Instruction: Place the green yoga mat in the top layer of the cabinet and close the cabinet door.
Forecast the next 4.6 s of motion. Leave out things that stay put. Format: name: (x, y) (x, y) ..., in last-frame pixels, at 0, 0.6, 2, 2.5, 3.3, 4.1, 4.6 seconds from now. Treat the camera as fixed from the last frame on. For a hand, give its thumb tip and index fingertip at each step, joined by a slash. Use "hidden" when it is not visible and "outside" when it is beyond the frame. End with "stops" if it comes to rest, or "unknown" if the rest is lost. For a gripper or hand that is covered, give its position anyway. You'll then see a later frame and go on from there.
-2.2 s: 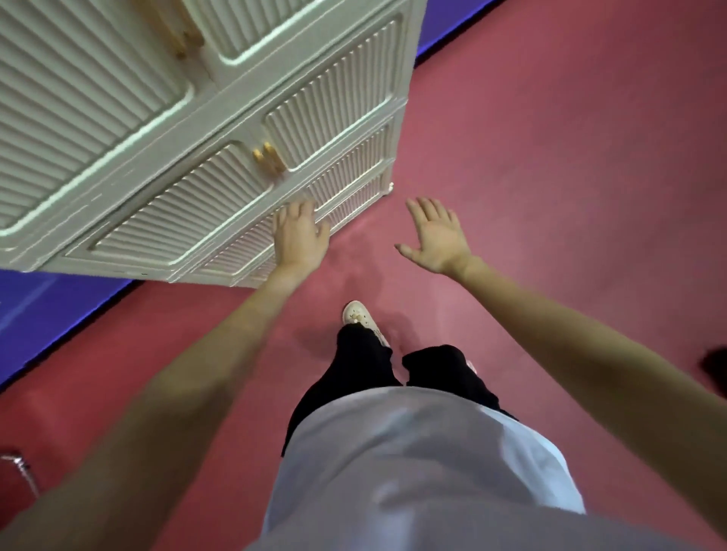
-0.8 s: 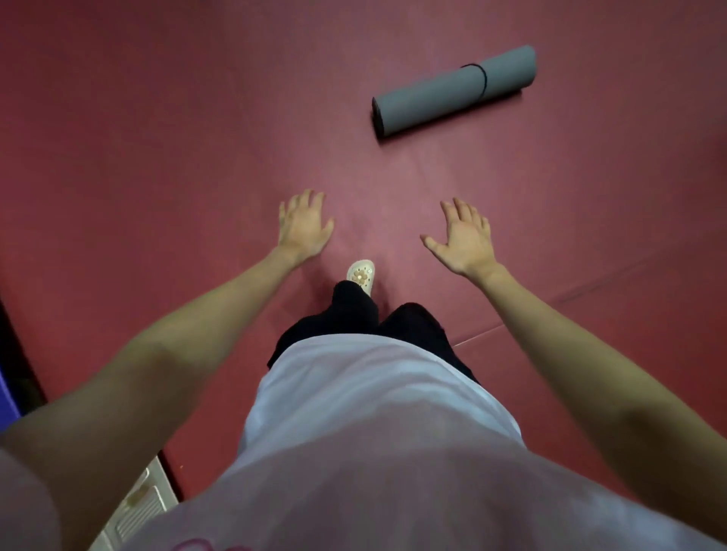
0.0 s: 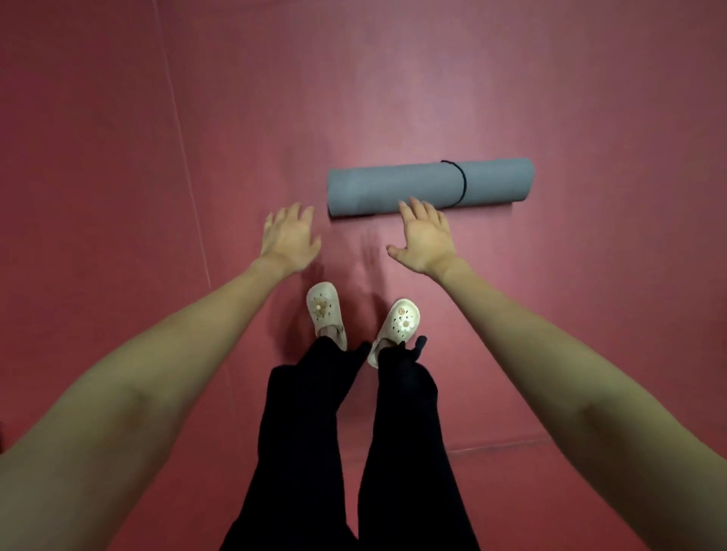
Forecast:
rolled gray-green yoga mat: (431, 186) (434, 186) (320, 235) (139, 387) outside outside outside
left hand: (317, 236)/(308, 206) (338, 186)/(321, 184) (286, 255)/(273, 248) (51, 460)/(29, 452) outside outside outside
right hand: (387, 248)/(404, 200) (377, 218)/(369, 168) (325, 277)/(320, 209) (116, 476)/(98, 370) outside outside outside

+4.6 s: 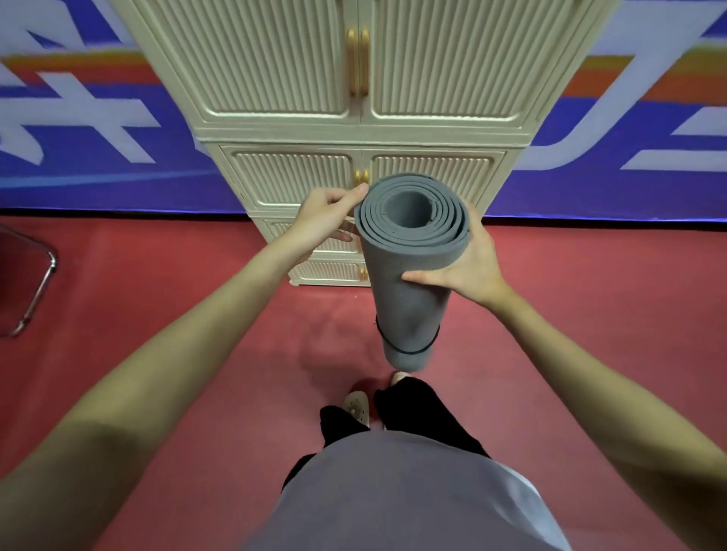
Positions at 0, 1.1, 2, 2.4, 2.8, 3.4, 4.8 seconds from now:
rolled gray-green yoga mat: (410, 278) (413, 193) (305, 269) (301, 249) (285, 204) (316, 183) (317, 134)
cream ribbed cabinet door: (261, 55) (247, 58) (122, 121) (93, 114) stops
left hand: (366, 188)/(372, 209) (337, 97)/(331, 105) (105, 249)/(93, 234) (306, 299)/(272, 251) (313, 200)/(264, 187) (298, 117)/(288, 146) (304, 96)/(303, 126)
right hand: (408, 278)/(441, 203) (403, 169)/(448, 104) (290, 232)/(342, 166) (243, 173)/(297, 107) (210, 71)/(265, 30) (325, 251)/(355, 179) (330, 94)/(355, 95)

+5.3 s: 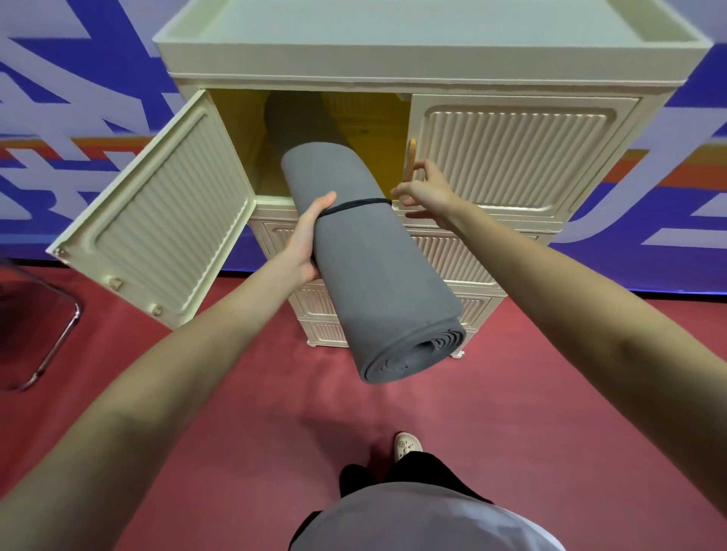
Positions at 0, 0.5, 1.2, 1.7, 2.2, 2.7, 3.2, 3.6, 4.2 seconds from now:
rolled gray-green yoga mat: (358, 227) (353, 224) (369, 209) (380, 200) (386, 192) (399, 183) (405, 181) (410, 173) (406, 153)
cream ribbed cabinet door: (511, 157) (539, 183) (635, 230) (651, 232) stops
left hand: (340, 197)/(347, 216) (339, 199)/(346, 219) (381, 187)/(357, 212) (405, 177)/(386, 214) (408, 177)/(390, 205) (382, 222)/(386, 139) (405, 212)/(406, 144) (417, 203)/(409, 137) (430, 178)/(414, 122)
right hand: (392, 194)/(406, 172) (438, 245)/(458, 256) (590, 344)/(614, 357) (421, 309)/(468, 232) (452, 291)/(476, 204) (474, 250)/(487, 175) (471, 236)/(474, 162) (495, 215)/(491, 144) (490, 182)/(487, 113)

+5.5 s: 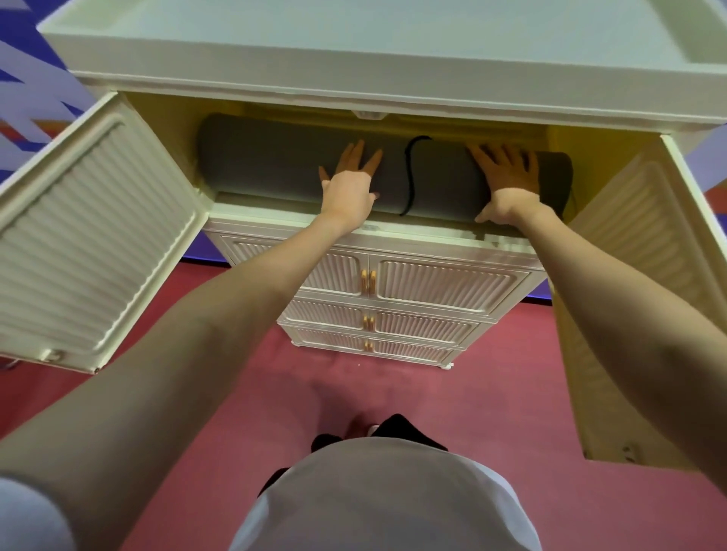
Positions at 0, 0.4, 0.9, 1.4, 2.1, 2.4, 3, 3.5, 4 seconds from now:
rolled gray-green yoga mat: (384, 173) (383, 176) (398, 181) (398, 181) (398, 181) (398, 181) (398, 181) hidden hidden
cream ribbed cabinet door: (91, 233) (91, 233) (91, 233) (97, 230) (240, 192) (246, 175) (259, 169) (263, 164) (266, 165)
cream ribbed cabinet door: (647, 295) (647, 295) (647, 295) (647, 295) (647, 295) (596, 278) (514, 219) (504, 188) (510, 188)
left hand: (375, 191)/(377, 149) (361, 205)/(353, 163) (237, 340)/(216, 309) (61, 352)/outside (299, 280)/(304, 269) (335, 242)/(338, 240) (354, 216)/(353, 221) (357, 190)/(355, 195) (357, 191)/(354, 199)
right hand: (473, 215)/(472, 143) (445, 221)/(471, 172) (353, 319)/(379, 280) (294, 373)/(317, 329) (439, 401)/(455, 382) (524, 431)/(574, 426) (402, 303)/(407, 298) (379, 205)/(380, 205) (378, 202)/(385, 202)

